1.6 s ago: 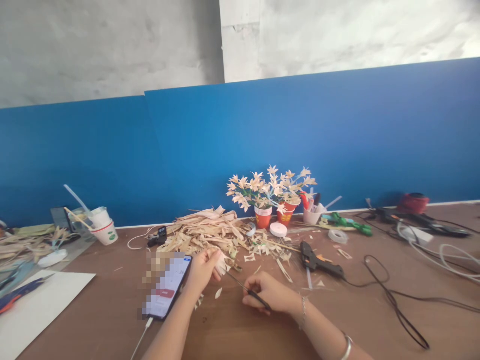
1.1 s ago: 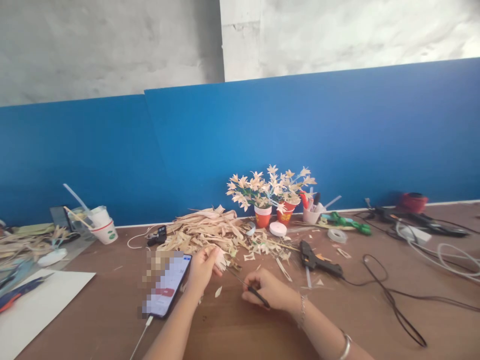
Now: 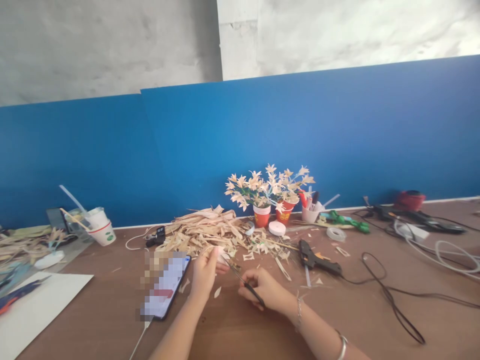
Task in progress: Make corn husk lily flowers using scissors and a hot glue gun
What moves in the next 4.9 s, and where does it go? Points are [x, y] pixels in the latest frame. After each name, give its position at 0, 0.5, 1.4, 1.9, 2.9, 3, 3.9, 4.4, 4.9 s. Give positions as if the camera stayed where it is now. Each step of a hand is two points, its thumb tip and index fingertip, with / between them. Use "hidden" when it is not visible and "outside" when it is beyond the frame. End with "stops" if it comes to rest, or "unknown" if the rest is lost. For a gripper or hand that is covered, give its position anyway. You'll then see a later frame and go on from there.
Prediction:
black-handled scissors: [246, 285] [246, 284] [248, 283] [248, 283] [249, 281] [250, 281] [238, 283] [238, 280] [235, 284]
left hand: [218, 247]/[220, 252] [219, 246]/[220, 252] [219, 249]/[218, 258] [225, 252]/[222, 262] [223, 254]/[223, 258] [220, 251]/[220, 256] [216, 250]/[222, 263] [218, 250]/[224, 260] [217, 251]/[222, 274]
right hand: [239, 293]/[243, 292] [238, 292]/[243, 291] [245, 294]/[249, 295] [246, 296]/[248, 298] [248, 292]/[250, 295] [247, 291]/[249, 293] [229, 290]/[234, 292] [225, 282]/[231, 288] [222, 286]/[229, 291]

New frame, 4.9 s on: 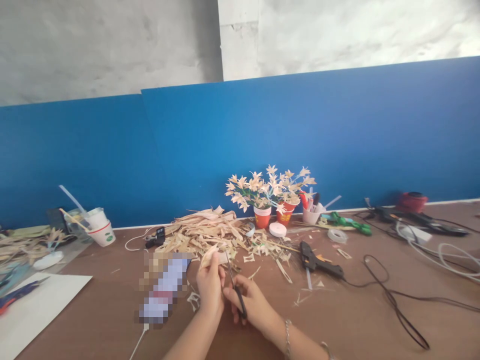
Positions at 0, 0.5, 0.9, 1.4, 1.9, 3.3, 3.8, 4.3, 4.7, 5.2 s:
black-handled scissors: [235, 286] [237, 283] [240, 282] [239, 285] [239, 285] [242, 289] [246, 290] stops
left hand: [217, 252]/[222, 276] [221, 253]/[222, 268] [218, 251]/[216, 251] [220, 250]/[219, 254] [221, 250]/[221, 257] [220, 249]/[221, 261] [223, 253]/[223, 265] [219, 251]/[221, 259] stops
right hand: [222, 288]/[229, 293] [223, 283]/[232, 292] [228, 286]/[236, 289] [228, 291]/[235, 292] [228, 290]/[236, 292] [235, 296]/[242, 299] [241, 300]/[247, 303] stops

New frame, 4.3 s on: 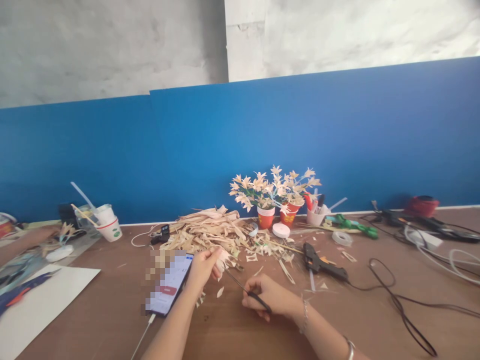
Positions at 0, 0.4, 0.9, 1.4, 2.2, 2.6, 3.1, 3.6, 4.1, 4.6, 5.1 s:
left hand: [222, 250]/[223, 258] [222, 250]/[223, 255] [221, 248]/[223, 257] [221, 246]/[222, 255] [220, 246]/[221, 251] [221, 248]/[222, 250] [224, 249]/[225, 253] [218, 247]/[219, 254] [226, 253]/[226, 257] [229, 257]/[227, 266] [231, 260]/[228, 267]
right hand: [244, 303]/[248, 304] [244, 304]/[247, 303] [244, 302]/[248, 302] [242, 299]/[246, 298] [240, 298]/[243, 297] [239, 295]/[243, 295] [238, 294]/[241, 293] [243, 296]/[246, 297] [246, 297]/[249, 299] [247, 299]/[250, 301] [249, 302]/[251, 304]

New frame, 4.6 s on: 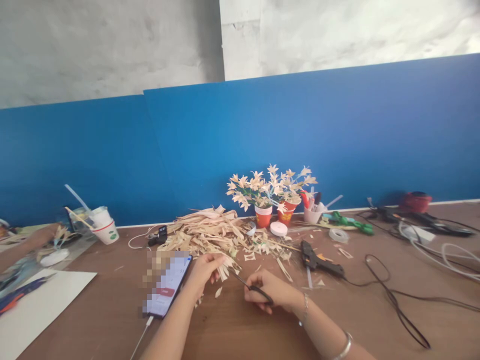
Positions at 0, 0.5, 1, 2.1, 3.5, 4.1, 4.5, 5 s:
black-handled scissors: [249, 287] [249, 288] [250, 284] [256, 265] [259, 262] [257, 261] [258, 261] [244, 278]
pale corn husk strip: [224, 266] [226, 268] [226, 264] [232, 259] [237, 259] [236, 262] [232, 257] [222, 250]
left hand: [227, 257]/[225, 265] [229, 260]/[226, 267] [226, 260]/[224, 262] [234, 257]/[232, 258] [243, 268]/[240, 266] [241, 258]/[237, 261] [233, 255]/[229, 257] [223, 249]/[219, 249]
right hand: [246, 298]/[248, 300] [247, 301]/[249, 303] [249, 296]/[249, 297] [245, 272]/[251, 265] [246, 265]/[253, 260] [244, 266]/[253, 262] [246, 262]/[251, 261] [235, 286]/[238, 286]

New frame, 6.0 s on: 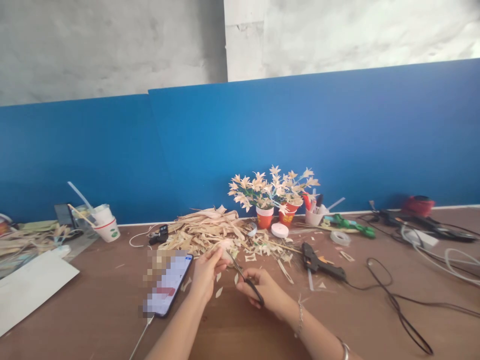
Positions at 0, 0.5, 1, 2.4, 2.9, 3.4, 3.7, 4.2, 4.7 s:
black-handled scissors: [245, 279] [245, 281] [246, 286] [247, 291] [248, 293] [248, 291] [248, 289] [247, 289] [247, 284]
pale corn husk strip: [224, 249] [225, 252] [224, 258] [222, 257] [223, 259] [223, 256] [223, 255] [225, 254] [223, 250]
right hand: [235, 284]/[241, 287] [236, 289]/[242, 289] [238, 296]/[246, 297] [241, 304]/[246, 303] [241, 305]/[247, 303] [239, 302]/[247, 301] [239, 299]/[246, 297] [238, 297]/[246, 297] [238, 294]/[246, 292]

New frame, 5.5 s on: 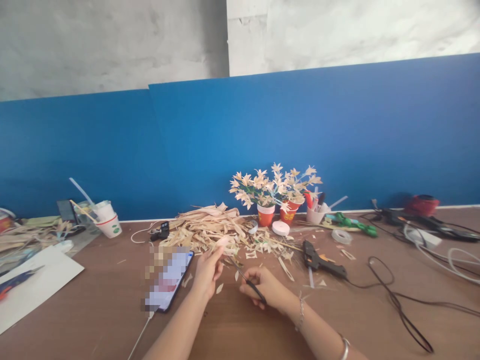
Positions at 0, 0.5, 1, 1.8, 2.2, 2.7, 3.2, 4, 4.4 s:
black-handled scissors: [247, 281] [247, 281] [247, 282] [256, 270] [255, 273] [254, 273] stops
pale corn husk strip: [223, 245] [222, 245] [222, 245] [194, 244] hidden hidden hidden hidden hidden
small corn husk petal: hidden hidden [237, 276] [237, 276] [237, 276] [233, 273] [243, 270] [247, 264] [246, 266]
left hand: [226, 247]/[224, 252] [225, 247]/[223, 254] [223, 247]/[223, 249] [201, 244]/[195, 233] [235, 275]/[240, 275] [230, 273]/[236, 277] [238, 271]/[241, 274] [240, 263]/[242, 272] [241, 266]/[239, 269]
right hand: [237, 289]/[244, 288] [238, 289]/[244, 287] [238, 290]/[245, 288] [254, 275]/[257, 268] [255, 284]/[254, 265] [254, 286]/[253, 266] [247, 272]/[246, 273] [251, 263]/[253, 273] [250, 263]/[252, 274]

